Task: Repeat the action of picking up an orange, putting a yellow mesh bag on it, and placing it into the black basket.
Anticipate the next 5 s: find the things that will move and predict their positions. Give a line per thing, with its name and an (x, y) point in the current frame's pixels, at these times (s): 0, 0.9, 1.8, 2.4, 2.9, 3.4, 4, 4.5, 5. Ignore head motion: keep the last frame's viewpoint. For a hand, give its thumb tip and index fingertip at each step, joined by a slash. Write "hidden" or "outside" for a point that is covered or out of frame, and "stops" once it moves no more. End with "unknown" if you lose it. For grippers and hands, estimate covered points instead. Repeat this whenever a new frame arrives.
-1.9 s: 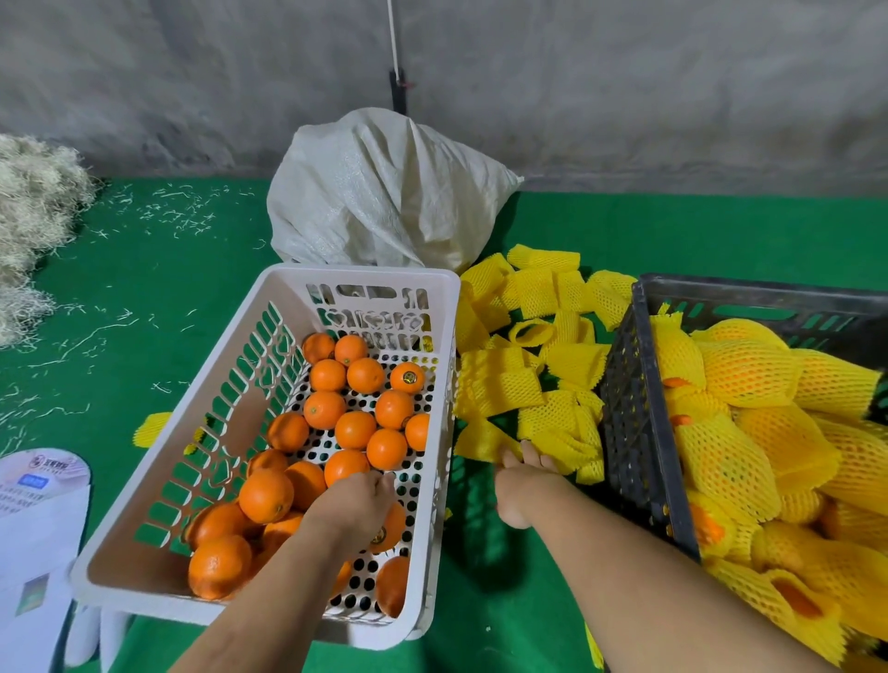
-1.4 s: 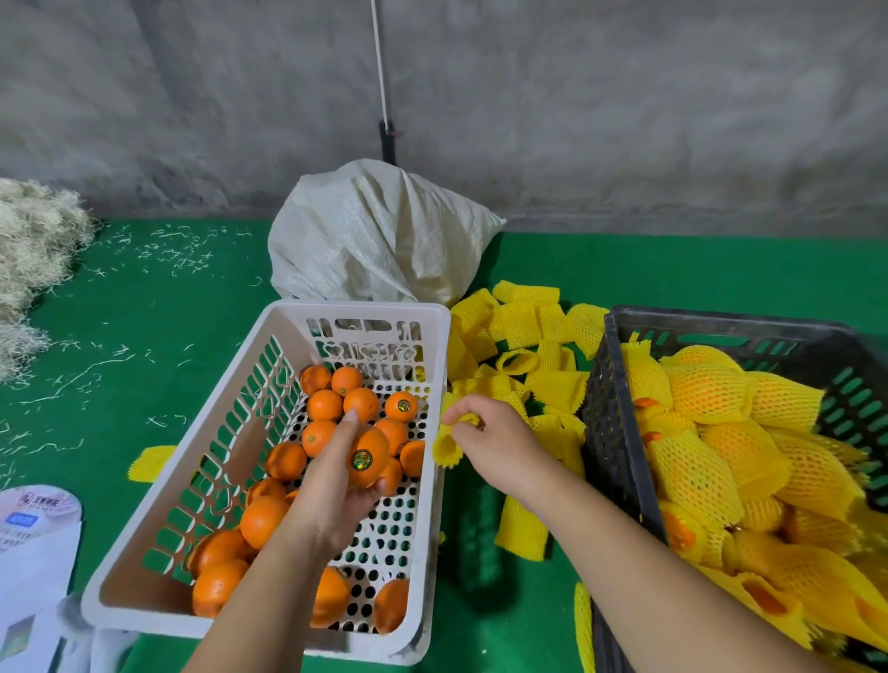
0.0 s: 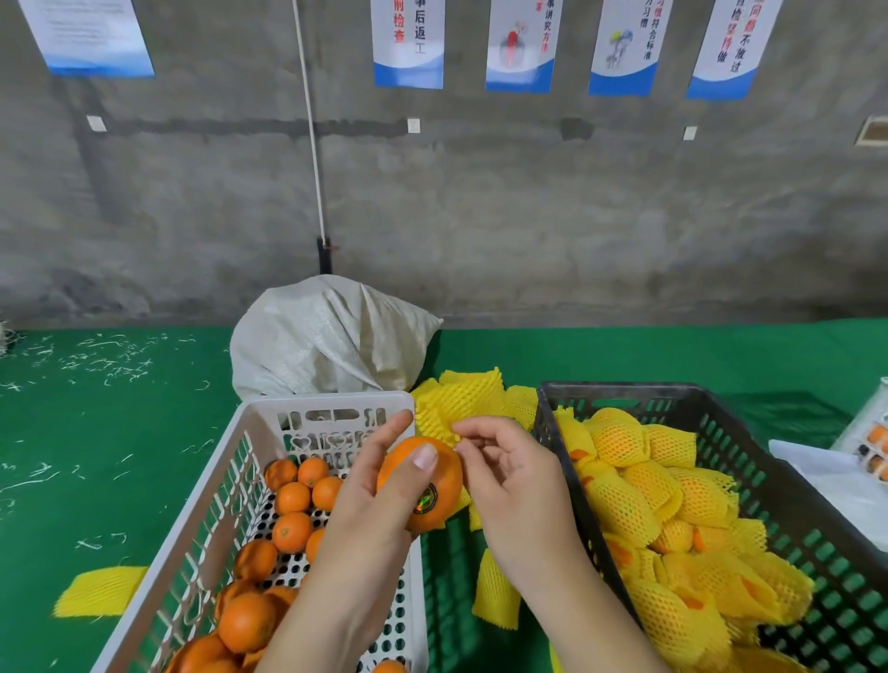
orange: (419, 483) (410, 459) (442, 459) (448, 460) (448, 436) (599, 452) (600, 468) (601, 479) (601, 479)
yellow mesh sleeve: (451, 416) (453, 420) (443, 425) (446, 447) (447, 435) (598, 450) (607, 478) (614, 499) (614, 499)
orange: (360, 554) (360, 554) (360, 554) (360, 554) (360, 554) (360, 554) (360, 554) (360, 554) (373, 574)
yellow mesh sleeve: (497, 590) (497, 590) (497, 590) (497, 590) (497, 590) (497, 590) (497, 590) (497, 590) (472, 549)
left hand: (438, 456)/(423, 407) (450, 460)/(410, 427) (470, 485)/(439, 420) (464, 485)/(432, 434) (446, 466)/(412, 430) (407, 509)/(395, 475) (408, 616)/(404, 543) (371, 616)/(394, 544) (360, 598)/(380, 531)
right hand: (462, 443)/(450, 427) (480, 460)/(463, 456) (484, 458)/(478, 409) (488, 469)/(472, 436) (478, 486)/(470, 461) (569, 481)/(614, 411) (542, 526)/(562, 452) (481, 648)/(472, 603) (462, 605)/(467, 584)

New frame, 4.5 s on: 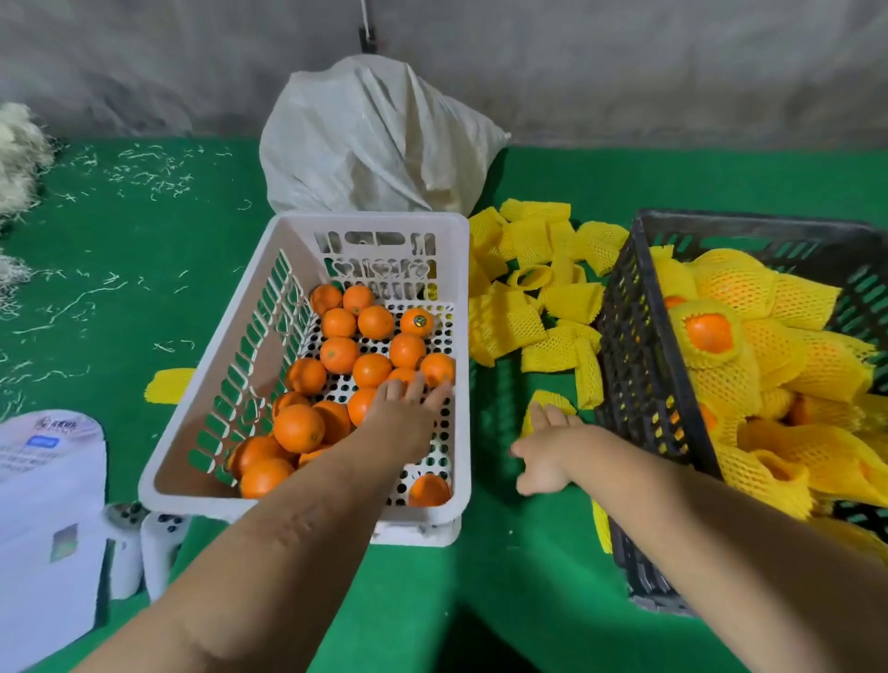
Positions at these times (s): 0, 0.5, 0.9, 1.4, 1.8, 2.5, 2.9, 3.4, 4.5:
orange: (402, 379) (417, 401) (430, 420) (458, 396) (485, 391) (520, 443) (488, 419) (503, 415) (521, 410)
yellow mesh sleeve: (547, 409) (518, 377) (474, 362) (493, 429) (544, 426) (541, 400) (524, 412) (507, 403) (528, 431)
left hand: (416, 438)/(441, 378) (406, 421)/(427, 365) (443, 437)/(418, 388) (486, 420)/(453, 366) (501, 392)/(501, 380) (525, 439)/(527, 409) (504, 408)/(457, 372) (521, 430)/(490, 385) (523, 454)/(501, 376)
right hand: (524, 479)/(518, 439) (508, 440)/(514, 422) (495, 387)/(495, 375) (517, 413)/(496, 402) (535, 388)/(526, 386) (540, 395)/(540, 385) (529, 411)/(530, 401) (542, 415)/(523, 394) (485, 403)/(514, 361)

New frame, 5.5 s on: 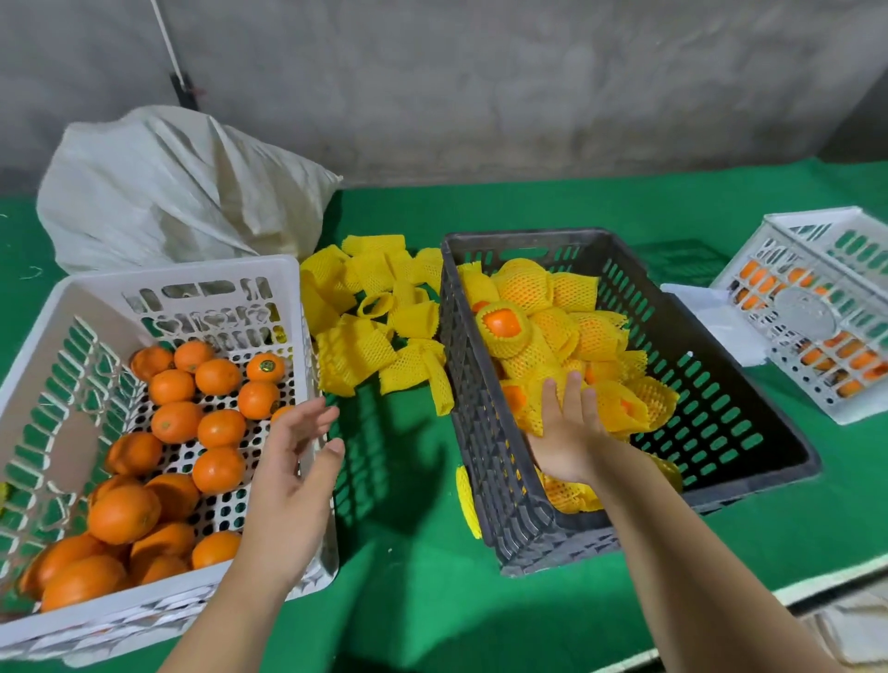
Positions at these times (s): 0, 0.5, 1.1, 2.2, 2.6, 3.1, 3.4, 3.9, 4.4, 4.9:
yellow mesh sleeve: (547, 389) (565, 396) stops
orange: (283, 418) (283, 418) (301, 431) (307, 420) (344, 442) (322, 430) (289, 428) (323, 433) (303, 428) (331, 425)
yellow mesh sleeve: (361, 348) (361, 348) (351, 336) (339, 395) (344, 389) (318, 382) (288, 407) (313, 412) (285, 418) (320, 430)
left hand: (334, 439)/(329, 403) (275, 411)/(277, 377) (280, 464)/(294, 407) (305, 416)/(294, 394) (338, 447)/(336, 403) (325, 432)/(318, 411) (313, 426)/(265, 386) (352, 448)/(324, 393) (323, 421)/(313, 389) (362, 449)/(318, 390)
right hand: (515, 426)/(553, 380) (380, 412)/(374, 361) (357, 379)/(360, 360) (373, 414)/(363, 419) (378, 404)/(377, 392) (362, 397)/(348, 384) (332, 432)/(317, 415) (359, 425)/(329, 399) (337, 399)/(331, 379) (331, 400)/(328, 383)

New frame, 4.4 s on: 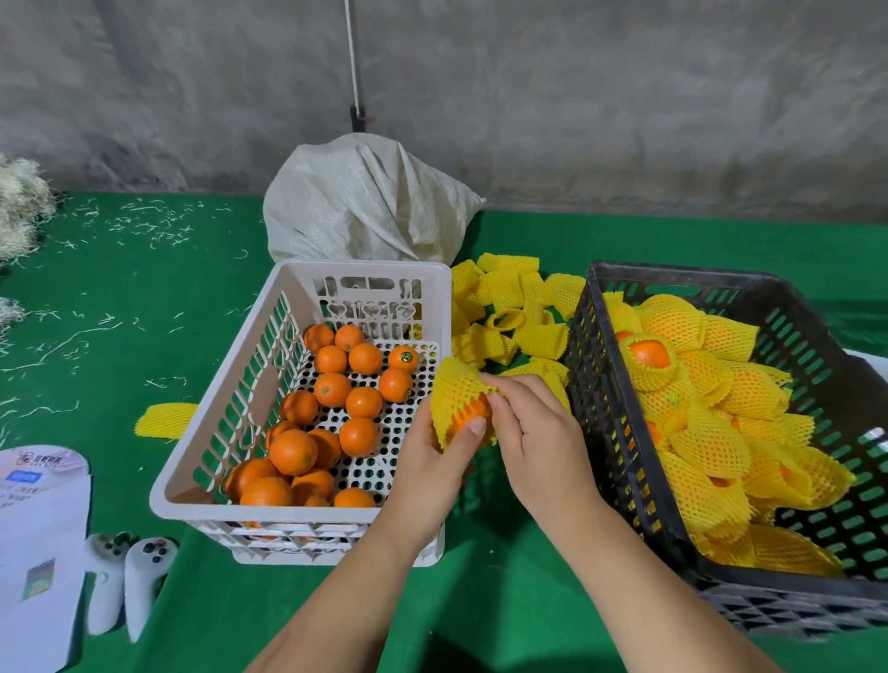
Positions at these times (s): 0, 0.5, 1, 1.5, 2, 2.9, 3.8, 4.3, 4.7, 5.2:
orange: (465, 411) (488, 413) (568, 378) hidden hidden hidden hidden hidden hidden hidden
yellow mesh sleeve: (462, 397) (488, 413) (566, 381) (727, 394) (736, 398) stops
orange: (404, 359) (404, 359) (404, 359) (404, 359) (404, 359) (408, 360) (435, 384) (454, 425) (468, 441) (447, 421)
yellow mesh sleeve: hidden hidden hidden hidden hidden (481, 337) (469, 369) (504, 381) (481, 380) (486, 378)
left hand: (480, 409)/(470, 380) (506, 443)/(478, 382) (478, 421)/(466, 388) (484, 427)/(491, 410) (444, 373)/(448, 352) (408, 382)/(410, 347) (450, 377)/(433, 362) (470, 417)/(455, 395) (482, 438)/(486, 406) (464, 403)/(434, 397)
right hand: (499, 391)/(491, 374) (496, 391)/(488, 377) (529, 387)/(586, 350) (660, 416)/(735, 377) (537, 376)/(547, 313) (491, 374)/(487, 347) (474, 384)/(473, 361) (510, 382)/(515, 376) (480, 400)/(489, 380) (481, 409)/(477, 402)

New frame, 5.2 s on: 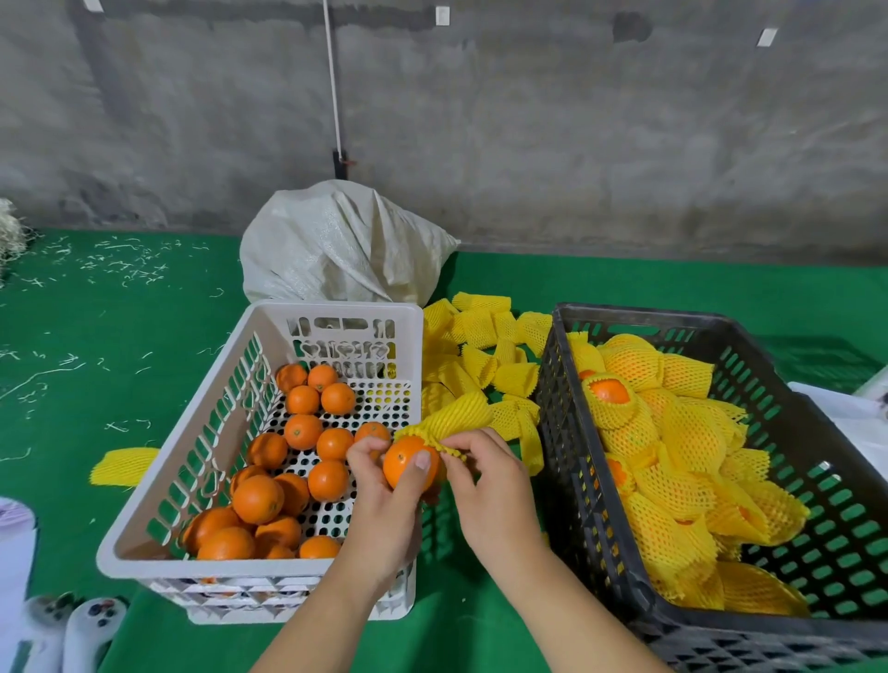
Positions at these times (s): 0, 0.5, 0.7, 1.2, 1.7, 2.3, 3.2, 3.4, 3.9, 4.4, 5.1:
orange: (411, 465) (428, 457) (412, 461) (417, 459) (418, 458) (416, 456) (434, 459) (420, 453) (415, 448) (425, 441) (470, 471)
yellow mesh sleeve: (451, 420) (445, 405) (428, 421) (439, 415) (432, 422) (417, 422) (436, 430) (428, 429) (418, 439) (429, 435) (469, 477)
left hand: (428, 447)/(399, 440) (447, 467)/(426, 422) (440, 466)/(411, 435) (432, 460)/(431, 445) (427, 455)/(427, 429) (426, 466)/(410, 447) (445, 463)/(426, 432) (431, 458)/(418, 429) (431, 471)/(415, 431) (432, 471)/(414, 421) (470, 507)/(451, 445)
right hand: (446, 452)/(442, 445) (458, 435)/(449, 428) (435, 462)/(430, 450) (447, 446)/(442, 421) (451, 474)/(441, 438) (434, 477)/(441, 448) (477, 451)/(468, 436) (449, 470)/(451, 441) (456, 471)/(446, 449) (468, 467)/(459, 420) (460, 431)/(459, 433)

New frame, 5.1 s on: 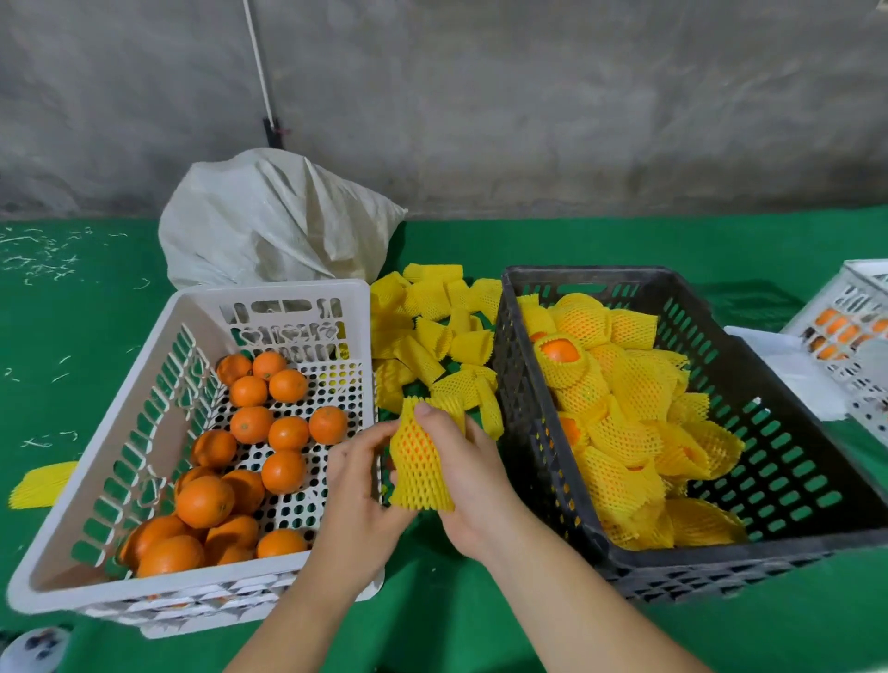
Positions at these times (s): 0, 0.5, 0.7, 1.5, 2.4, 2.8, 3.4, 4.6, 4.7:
orange: (284, 472) (284, 472) (284, 472) hidden (356, 433) (393, 473) (380, 459) (364, 433) (365, 437)
yellow mesh sleeve: (455, 390) (455, 390) (455, 390) (455, 390) (414, 417) (433, 415) (403, 414) (369, 400) (371, 403)
left hand: (428, 484)/(404, 423) (403, 449)/(409, 420) (385, 449)/(404, 413) (296, 495)/(316, 441) (342, 423)/(368, 416) (386, 445)/(416, 437) (370, 435)/(386, 423) (380, 435)/(365, 408) (386, 431)/(366, 414)
right hand: (411, 408)/(412, 409) (566, 425)/(592, 391) (571, 404)/(585, 376) (488, 424)/(471, 401) (414, 408)/(402, 380) (424, 418)/(416, 399) (420, 424)/(408, 421) (384, 431)/(386, 387) (396, 420)/(392, 390)

